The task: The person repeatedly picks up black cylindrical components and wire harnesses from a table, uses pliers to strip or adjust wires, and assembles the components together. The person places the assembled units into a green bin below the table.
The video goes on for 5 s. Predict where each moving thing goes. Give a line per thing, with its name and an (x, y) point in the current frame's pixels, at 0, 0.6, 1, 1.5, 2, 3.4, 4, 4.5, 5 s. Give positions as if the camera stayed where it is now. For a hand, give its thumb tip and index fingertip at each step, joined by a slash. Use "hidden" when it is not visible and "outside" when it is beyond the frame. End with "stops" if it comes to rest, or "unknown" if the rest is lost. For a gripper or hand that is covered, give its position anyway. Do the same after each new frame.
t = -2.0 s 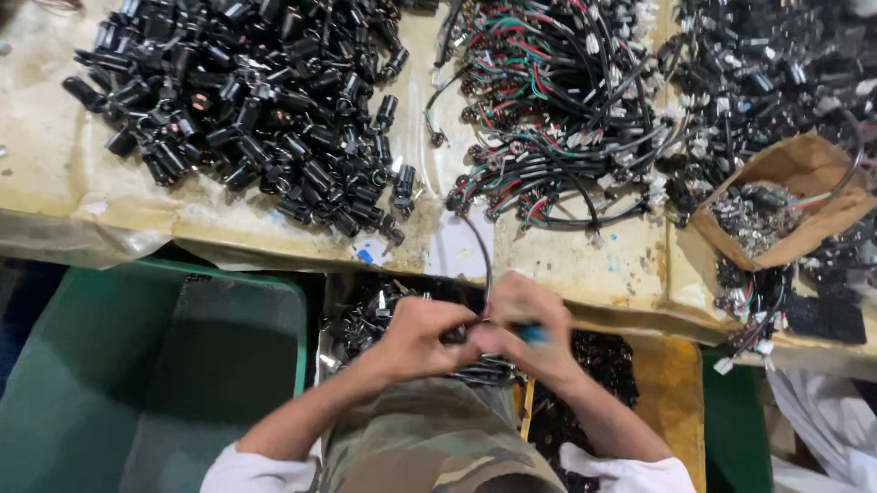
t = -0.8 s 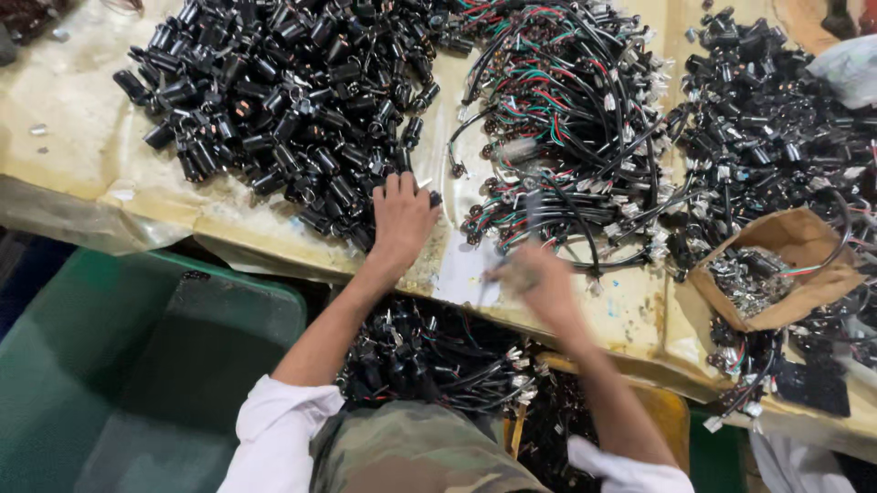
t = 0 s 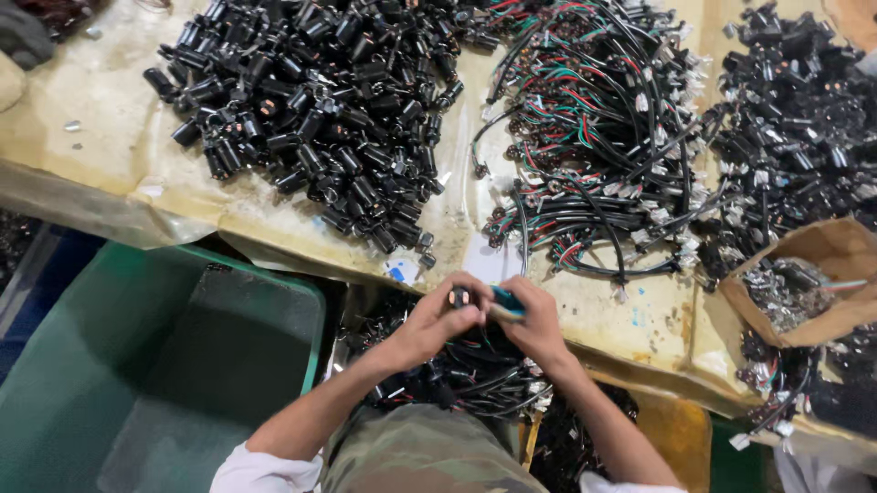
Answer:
blue-handled pliers: (504, 304) (519, 357) (520, 354) (616, 377) (584, 170) (497, 286) (524, 352) (628, 391) (649, 373)
black cylindrical component: (460, 297) (464, 292) (485, 356) (508, 409) hidden hidden hidden hidden hidden
black wire harness: (523, 240) (491, 279) (513, 275) (524, 323) hidden hidden hidden hidden hidden
black cylindrical component: hidden hidden hidden hidden hidden (462, 270) (477, 364) (506, 410) (445, 408)
black wire harness: hidden hidden hidden hidden hidden (574, 273) (493, 280) (525, 313) (526, 359)
left hand: (473, 313)/(486, 294) (468, 287)/(478, 291) (490, 385)/(493, 367) (514, 431)/(502, 412) (456, 417)/(478, 399) (480, 290)/(468, 263) (487, 385)/(489, 361) (511, 411)/(503, 395) (476, 430)/(490, 412)
right hand: (492, 308)/(499, 295) (492, 352)/(505, 348) (495, 361)/(507, 341) (635, 397)/(577, 404) (565, 184)/(584, 169) (505, 308)/(505, 280) (497, 362)/(499, 345) (669, 432)/(602, 398) (605, 371)/(595, 368)

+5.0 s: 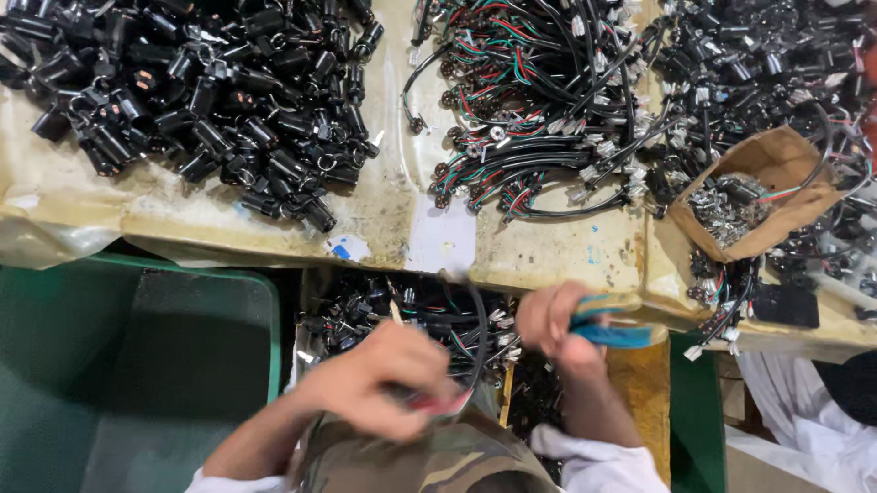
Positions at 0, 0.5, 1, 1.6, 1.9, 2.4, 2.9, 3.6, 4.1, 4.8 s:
blue-handled pliers: (603, 323) (465, 236) (439, 259) (493, 329) (511, 317) (590, 326) (511, 277) (474, 268) (490, 309) (527, 324)
black cylindrical component: hidden hidden (392, 185) (447, 336) (437, 325) (459, 351) hidden hidden hidden hidden
black wire harness: hidden (560, 207) (522, 205) (436, 251) (465, 251) (475, 269) hidden hidden hidden hidden
black cylindrical component: hidden hidden hidden hidden hidden hidden hidden (429, 258) (460, 354) (438, 326)
black wire harness: hidden hidden hidden (559, 219) (559, 219) (559, 219) (561, 228) (552, 201) (417, 260) (432, 256)
left hand: (439, 408)/(451, 388) (354, 200)/(357, 170) (406, 199)/(389, 163) (458, 361)/(456, 339) (461, 341)/(455, 320) (466, 372)/(464, 353) (356, 272)/(363, 249) (435, 276)/(443, 249) (459, 373)/(458, 349) (458, 348)/(455, 326)
right hand: (560, 329)/(551, 326) (473, 257)/(469, 230) (453, 273)/(447, 251) (481, 339)/(478, 323) (474, 328)/(483, 306) (568, 351)/(540, 345) (491, 261)/(487, 252) (467, 268)/(481, 252) (469, 332)/(473, 313) (491, 333)/(496, 317)

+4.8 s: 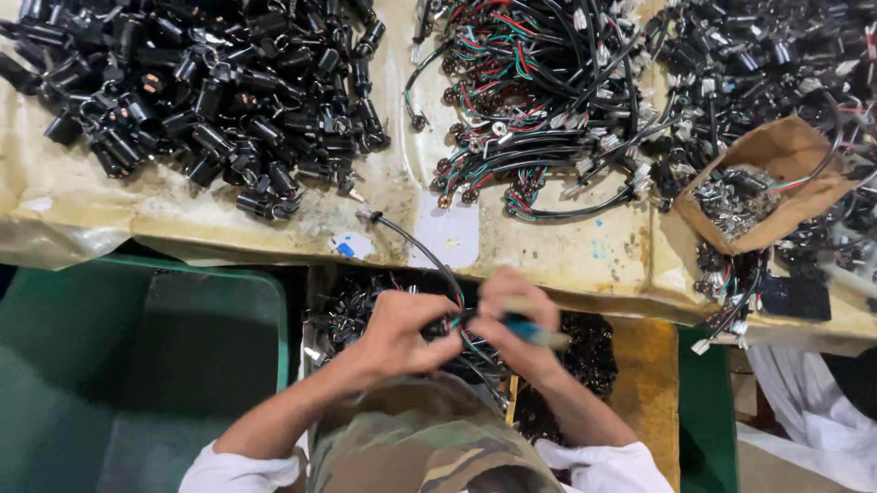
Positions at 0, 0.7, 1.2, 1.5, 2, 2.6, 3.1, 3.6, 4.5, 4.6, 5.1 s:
blue-handled pliers: (528, 326) (554, 207) (555, 188) (704, 185) (443, 248) (491, 281) (544, 321) (590, 334) (599, 258) (494, 259) (450, 255)
black wire harness: (432, 257) (460, 374) hidden hidden hidden hidden hidden hidden hidden hidden hidden
black cylindrical component: hidden hidden hidden hidden (399, 98) (416, 250) (438, 309) (459, 351) hidden hidden hidden
black wire harness: hidden hidden hidden (637, 158) (506, 172) (496, 201) (493, 216) (461, 274) hidden hidden hidden
black cylindrical component: hidden hidden hidden hidden hidden (373, 164) (373, 164) (373, 164) (373, 164) (376, 161) (401, 231)
black wire harness: hidden hidden hidden (600, 234) (600, 234) (600, 234) (600, 234) (600, 234) (574, 225) (537, 188) (489, 187)
left hand: (458, 349)/(455, 327) (409, 405)/(439, 388) (398, 116)/(388, 98) (414, 97)/(401, 82) (414, 111)/(401, 76) (408, 243)/(431, 255) (451, 324)/(451, 305) (472, 360)/(467, 341) (399, 196)/(372, 190) (395, 167)/(366, 156) (418, 247)/(406, 220)
right hand: (491, 335)/(496, 319) (531, 204)/(541, 209) (545, 183)/(561, 168) (658, 165)/(652, 158) (446, 250)/(453, 230) (456, 280)/(469, 272) (477, 311)/(488, 299) (569, 362)/(532, 343) (549, 241)/(549, 242) (486, 253)/(494, 249) (443, 266)/(457, 245)

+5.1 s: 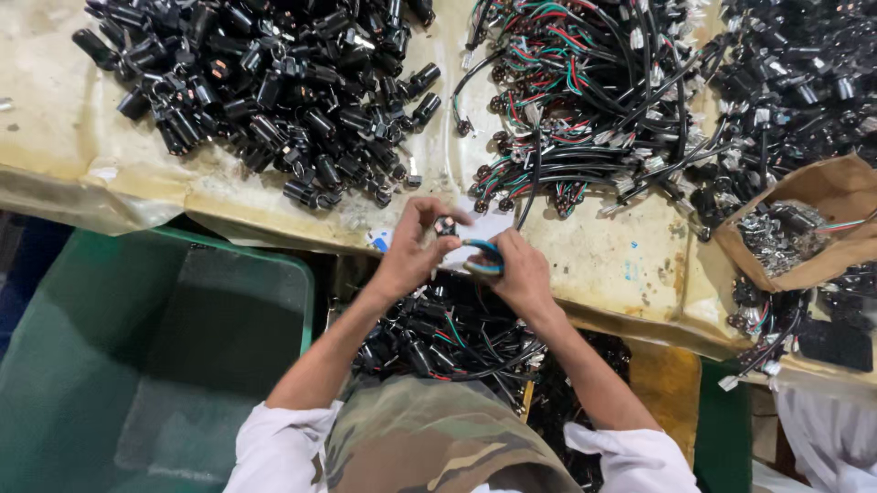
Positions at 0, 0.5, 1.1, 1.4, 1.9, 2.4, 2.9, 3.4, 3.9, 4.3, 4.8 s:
blue-handled pliers: (484, 256) (526, 308) (582, 343) (511, 296) (595, 349) (533, 149) (474, 246) (483, 226) (482, 247) (552, 260) (523, 310)
black cylindrical component: (445, 226) (456, 277) (478, 314) (465, 299) (490, 356) hidden hidden hidden hidden hidden hidden
black wire harness: (532, 192) (513, 245) (509, 213) (465, 243) (496, 272) (482, 357) hidden hidden hidden hidden hidden
black cylindrical component: (426, 108) (426, 108) (426, 108) (426, 108) (426, 108) (426, 108) (436, 95) (434, 224) (434, 238) (451, 275) (487, 327)
black wire harness: hidden hidden hidden hidden hidden hidden (532, 202) (535, 197) (534, 206) (542, 215) (468, 237)
left hand: (459, 244)/(448, 216) (438, 258)/(468, 279) (494, 335)/(494, 318) (486, 326)/(479, 308) (517, 376)/(494, 355) (420, 353)/(446, 331) (446, 111)/(437, 87) (465, 236)/(460, 205) (442, 216)/(457, 223) (487, 294)/(469, 267) (491, 337)/(493, 320)
right hand: (476, 266)/(492, 247) (490, 304)/(510, 297) (521, 328)/(541, 312) (473, 295)/(499, 286) (600, 354)/(554, 358) (525, 158)/(538, 142) (461, 254)/(470, 236) (473, 240)/(482, 215) (479, 263)/(488, 237) (510, 250)/(521, 241) (498, 304)/(499, 290)

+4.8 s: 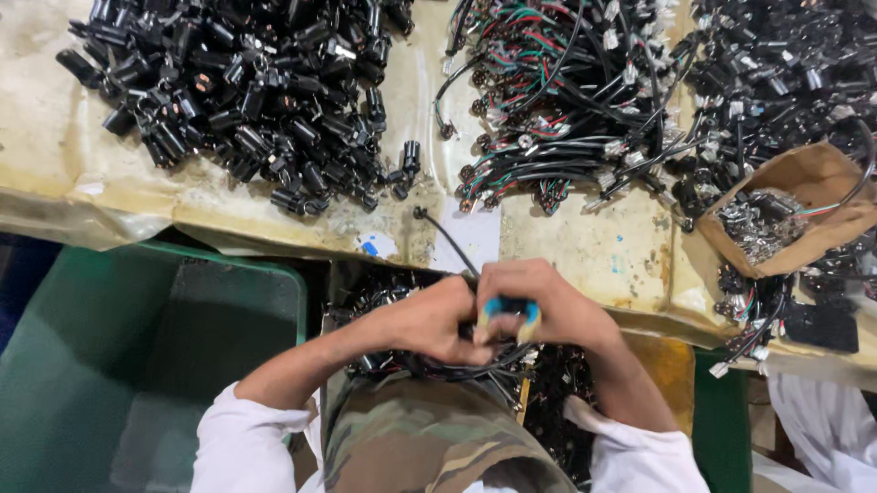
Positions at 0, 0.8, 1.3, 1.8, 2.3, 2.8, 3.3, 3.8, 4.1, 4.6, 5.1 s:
blue-handled pliers: (508, 314) (594, 282) (466, 271) (470, 257) (618, 261) (583, 276) (501, 299) (579, 337) (493, 253) (475, 250) (482, 257)
black cylindrical component: (467, 330) (439, 363) hidden hidden hidden hidden hidden hidden hidden hidden hidden
black wire harness: (452, 244) (476, 289) hidden hidden hidden hidden hidden hidden hidden hidden hidden
black cylindrical component: (411, 157) (411, 157) (401, 150) (437, 225) (420, 251) (441, 282) (449, 312) (472, 352) hidden hidden hidden
black wire harness: hidden hidden (530, 196) (541, 204) (579, 184) (522, 203) (451, 240) (479, 267) (476, 347) hidden hidden
black cylindrical component: hidden hidden hidden hidden hidden hidden hidden hidden hidden (393, 157) (439, 245)
black wire harness: hidden hidden hidden hidden hidden hidden hidden hidden hidden (560, 209) (543, 212)
left hand: (480, 342)/(481, 325) (463, 382)/(462, 364) (427, 185)/(409, 176) (454, 237)/(435, 208) (409, 230)/(440, 243) (462, 303)/(469, 271) (473, 325)/(466, 308) (486, 375)/(481, 355) (418, 358)/(449, 329) (386, 174)/(385, 154) (420, 230)/(449, 237)
right hand: (484, 309)/(484, 295) (561, 301)/(546, 301) (468, 254)/(465, 242) (464, 272)/(472, 240) (539, 248)/(550, 238) (509, 283)/(522, 270) (479, 306)/(488, 294) (562, 367)/(541, 354) (498, 255)/(492, 234) (467, 262)/(473, 237) (472, 268)/(485, 250)

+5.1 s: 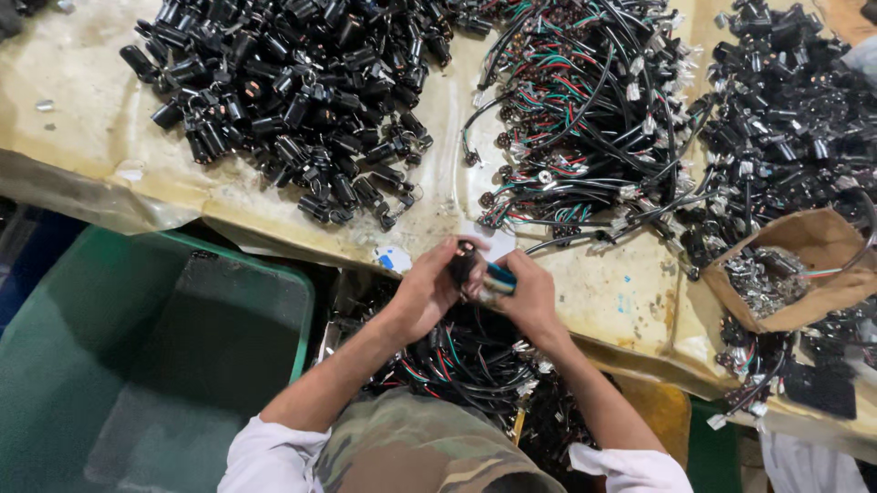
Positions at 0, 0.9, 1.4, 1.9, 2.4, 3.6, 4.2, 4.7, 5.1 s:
blue-handled pliers: (497, 279) (550, 335) (531, 337) (586, 342) (592, 376) (472, 268) (554, 311) (523, 315) (592, 356)
black cylindrical component: (463, 263) (482, 329) (474, 345) (470, 343) (490, 370) hidden hidden hidden hidden
black wire harness: (562, 242) (524, 262) (482, 266) (472, 272) (506, 289) hidden hidden hidden hidden
black cylindrical component: hidden hidden hidden hidden hidden (436, 207) (465, 296) (464, 317) (488, 397)
black wire harness: hidden hidden hidden hidden hidden (548, 234) (565, 250) (478, 248) (490, 303)
left hand: (447, 246)/(473, 256) (494, 352)/(500, 331) (488, 371)/(481, 350) (489, 356)/(478, 342) (501, 398)/(490, 376) (436, 213)/(446, 195) (491, 323)/(485, 301) (485, 350)/(479, 332) (512, 414)/(492, 392)
right hand: (486, 289)/(501, 274) (513, 340)/(526, 323) (495, 347)/(505, 333) (537, 340)/(532, 333) (596, 388)/(560, 377) (474, 284)/(482, 262) (514, 312)/(532, 301) (487, 316)/(496, 309) (598, 373)/(553, 382)

